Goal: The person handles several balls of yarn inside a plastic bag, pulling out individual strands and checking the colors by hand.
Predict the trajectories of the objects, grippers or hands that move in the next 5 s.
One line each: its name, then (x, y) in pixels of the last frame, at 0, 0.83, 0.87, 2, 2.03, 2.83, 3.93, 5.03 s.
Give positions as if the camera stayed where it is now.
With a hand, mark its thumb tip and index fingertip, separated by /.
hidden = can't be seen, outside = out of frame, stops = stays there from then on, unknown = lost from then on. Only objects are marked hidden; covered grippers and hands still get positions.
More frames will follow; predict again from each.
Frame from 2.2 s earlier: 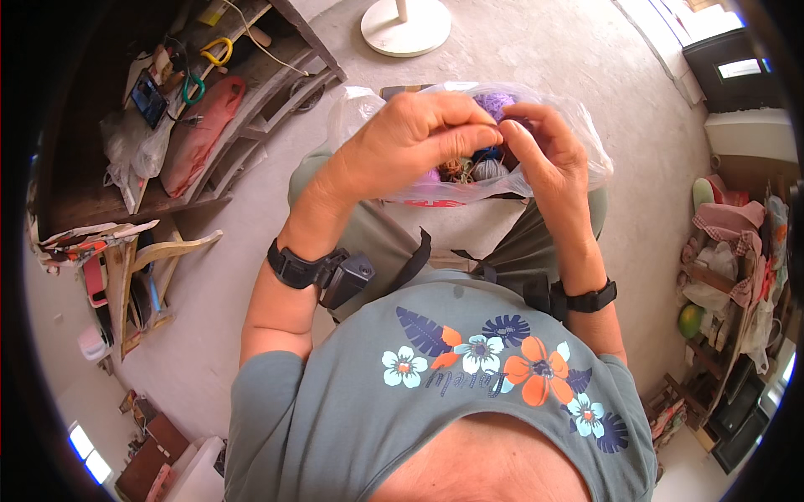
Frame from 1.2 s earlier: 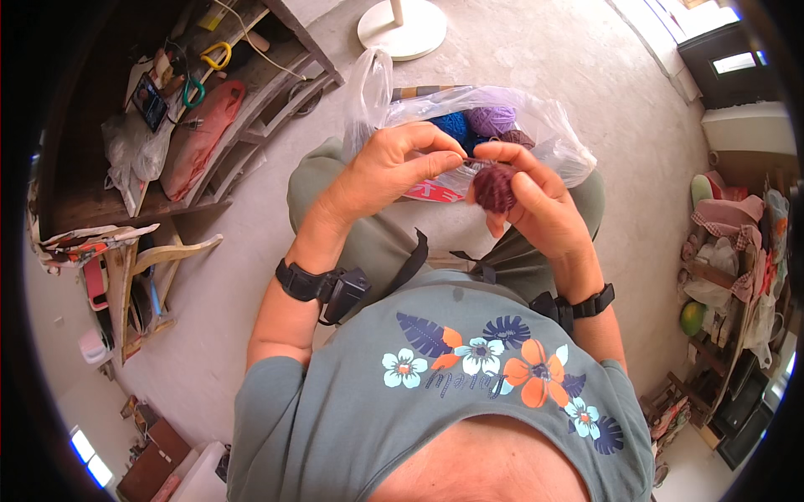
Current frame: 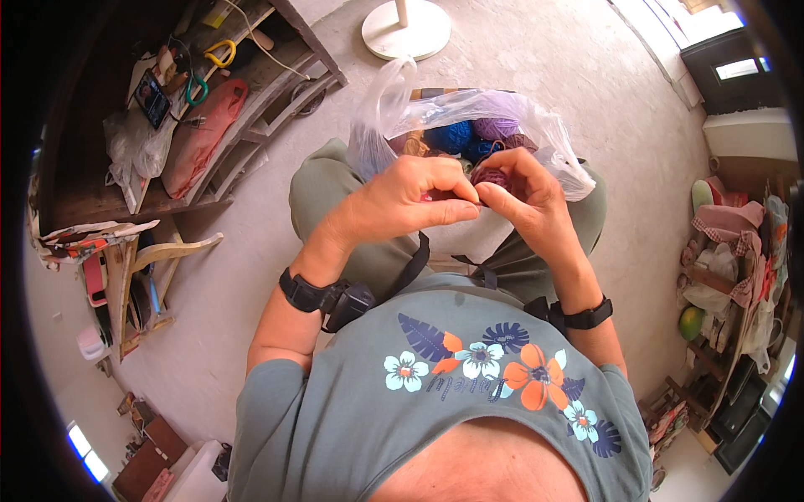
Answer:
small maroon yarn ball: (491, 183) (519, 161) (517, 163) (530, 178) (537, 170) (525, 175) (498, 202) (538, 165)
left hand: (469, 215)/(472, 206) (483, 195)/(483, 189) (483, 189)/(482, 182) (483, 180)/(484, 172) (485, 182)/(486, 174) (469, 218)/(479, 208) (473, 213)/(472, 203) (475, 187)/(480, 181)
right hand: (486, 185)/(492, 167) (512, 163)/(519, 150) (512, 166)/(514, 157) (543, 173)/(515, 159) (549, 169)/(519, 151) (548, 176)/(527, 141) (492, 196)/(488, 186) (559, 167)/(530, 140)

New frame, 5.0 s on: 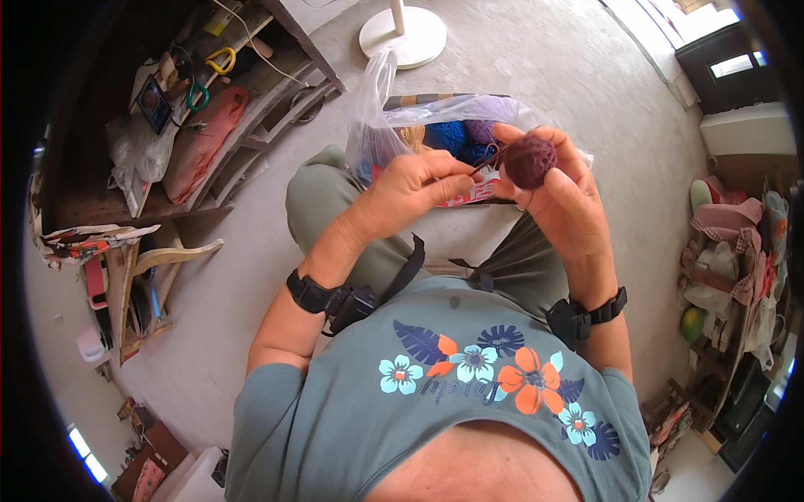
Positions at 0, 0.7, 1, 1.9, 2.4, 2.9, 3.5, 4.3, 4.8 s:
small maroon yarn ball: (529, 162) (521, 175) (501, 197) (511, 203) (504, 195) (504, 165) (468, 223) (482, 195) (525, 279)
left hand: (470, 186)/(474, 182) (473, 217)/(483, 209) (478, 204)/(476, 202) (472, 188)/(475, 185) (479, 218)/(483, 213) (472, 214)/(480, 200) (443, 206)/(442, 198) (437, 233)/(445, 226) (425, 148)/(425, 145)
right hand: (549, 163)/(521, 138) (548, 177)/(523, 149) (504, 193)/(498, 182) (532, 186)/(498, 172) (501, 197)/(496, 180) (513, 173)/(509, 141) (471, 209)/(458, 215) (472, 199)/(477, 177) (552, 295)/(506, 267)

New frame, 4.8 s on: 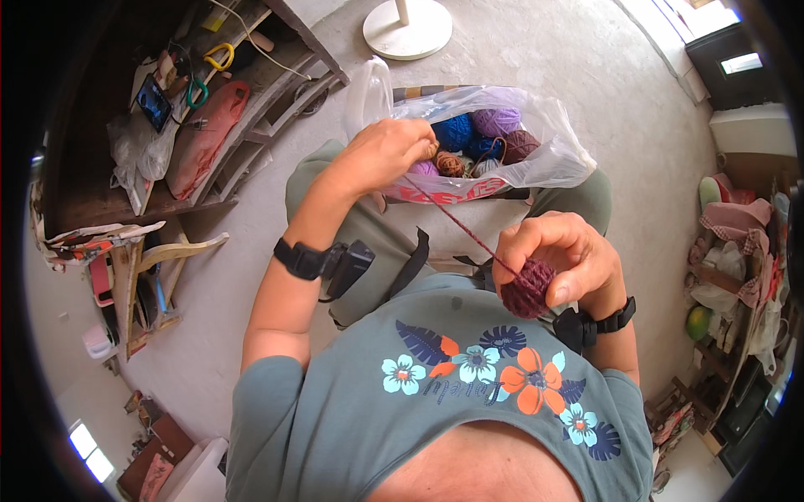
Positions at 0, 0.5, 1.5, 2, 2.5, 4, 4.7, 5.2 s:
small maroon yarn ball: (529, 287) (531, 272) (498, 221) (440, 175) (454, 187) (415, 186) (379, 157) (432, 200)
translucent plastic bag of yarn: (467, 143) (449, 145) (429, 155) stops
left hand: (429, 143)/(429, 140) (399, 184)/(396, 142) (463, 157)/(492, 152) (421, 213)/(433, 211) (419, 226)/(423, 214) (420, 208)/(422, 162) (381, 176)/(392, 123) (446, 224)/(452, 186)
right hand: (557, 305)/(509, 273) (555, 293)/(508, 267) (522, 218)/(487, 197) (460, 176)/(438, 148) (437, 192)/(444, 172) (450, 197)/(449, 200) (458, 179)/(455, 182) (460, 172)/(463, 175)

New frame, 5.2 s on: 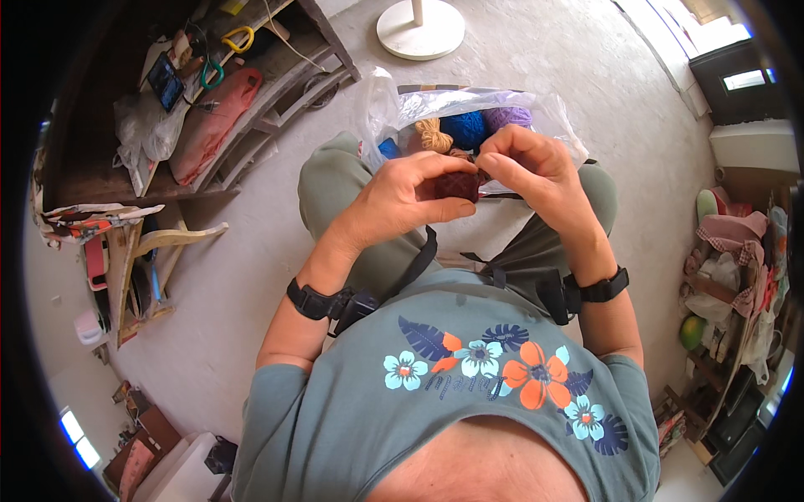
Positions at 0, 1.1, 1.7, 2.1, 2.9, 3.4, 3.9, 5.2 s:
small maroon yarn ball: (455, 188) (446, 170) (415, 137) (439, 166) (419, 124) (447, 143) (399, 129) (251, 131)
translucent plastic bag of yarn: (467, 138) (467, 138) (467, 138) (467, 138) (467, 138) (467, 138) (468, 157) (474, 140)
left hand: (468, 212)/(474, 176) (455, 186)/(454, 152) (416, 146)/(422, 107) (452, 185)/(451, 150) (434, 138)/(418, 105) (468, 156)/(462, 140) (385, 107)/(419, 112) (208, 141)/(277, 89)
right hand: (487, 160)/(487, 165) (477, 162)/(476, 166) (469, 164)/(467, 169) (479, 168)/(479, 172) (488, 155)/(481, 167) (474, 133)/(475, 143) (487, 251)/(483, 262) (490, 147)/(507, 114)

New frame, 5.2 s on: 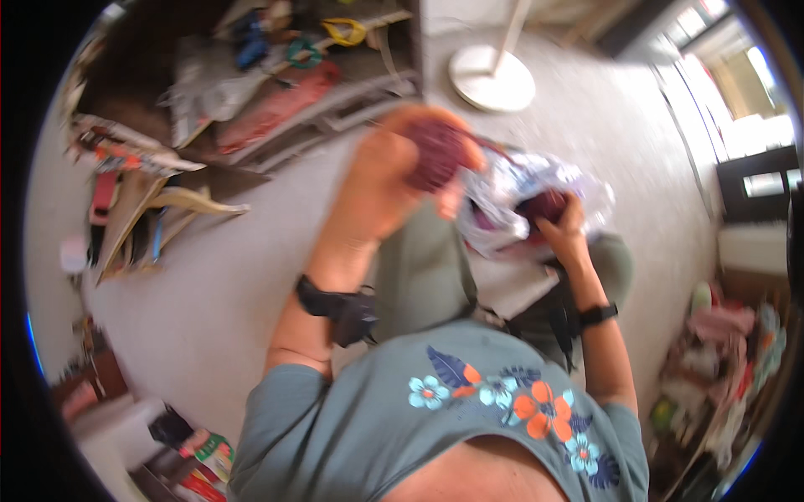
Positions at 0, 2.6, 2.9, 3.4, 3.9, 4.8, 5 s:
small maroon yarn ball: (433, 153) (540, 255) (539, 210) (528, 258) (553, 191) (559, 223) (537, 189)
left hand: (390, 141)/(462, 123) (539, 254)/(552, 228) (542, 222)/(543, 186) (547, 278)/(537, 259) (563, 204)/(559, 175) (561, 234)/(572, 209) (551, 200)/(542, 173)
right hand: (543, 217)/(565, 191) (554, 235)/(548, 242) (542, 247)/(533, 253) (540, 252)/(546, 257) (551, 227)/(543, 229) (558, 232)/(551, 243) (548, 246)/(541, 252)

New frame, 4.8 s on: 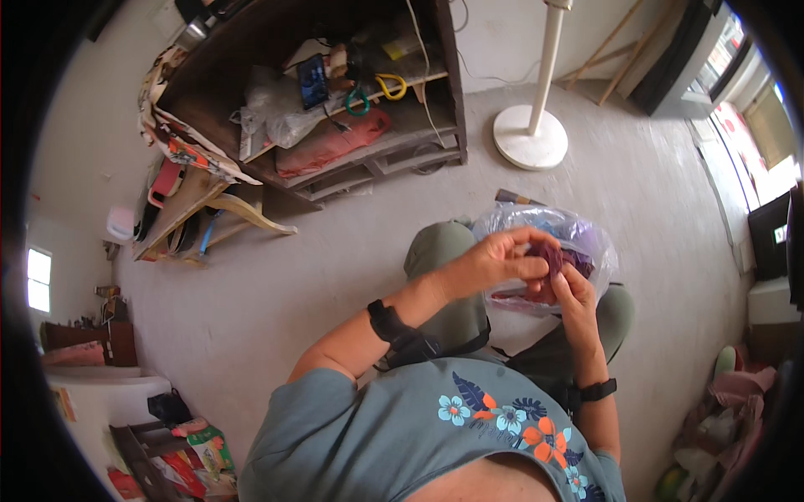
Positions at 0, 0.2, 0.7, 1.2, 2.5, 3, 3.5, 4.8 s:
small maroon yarn ball: (544, 260) (526, 229) (526, 286) (549, 268) (159, 208) (150, 192) (144, 179) (560, 288)
large maroon yarn ball: (556, 264) (556, 264) (556, 264) (556, 264) (553, 248) (553, 258) (553, 260) (564, 263)
left hand: (542, 269)/(559, 249) (535, 238)/(533, 216) (538, 306)/(531, 286) (545, 274)/(558, 258) (135, 292)/(153, 175) unknown
right hand: (554, 273)/(547, 284) (542, 285)/(536, 291) (550, 291)/(549, 297) (563, 265)/(556, 280) (546, 277)/(576, 240) (541, 277)/(576, 245) (543, 279)/(573, 250) (558, 295)/(567, 281)

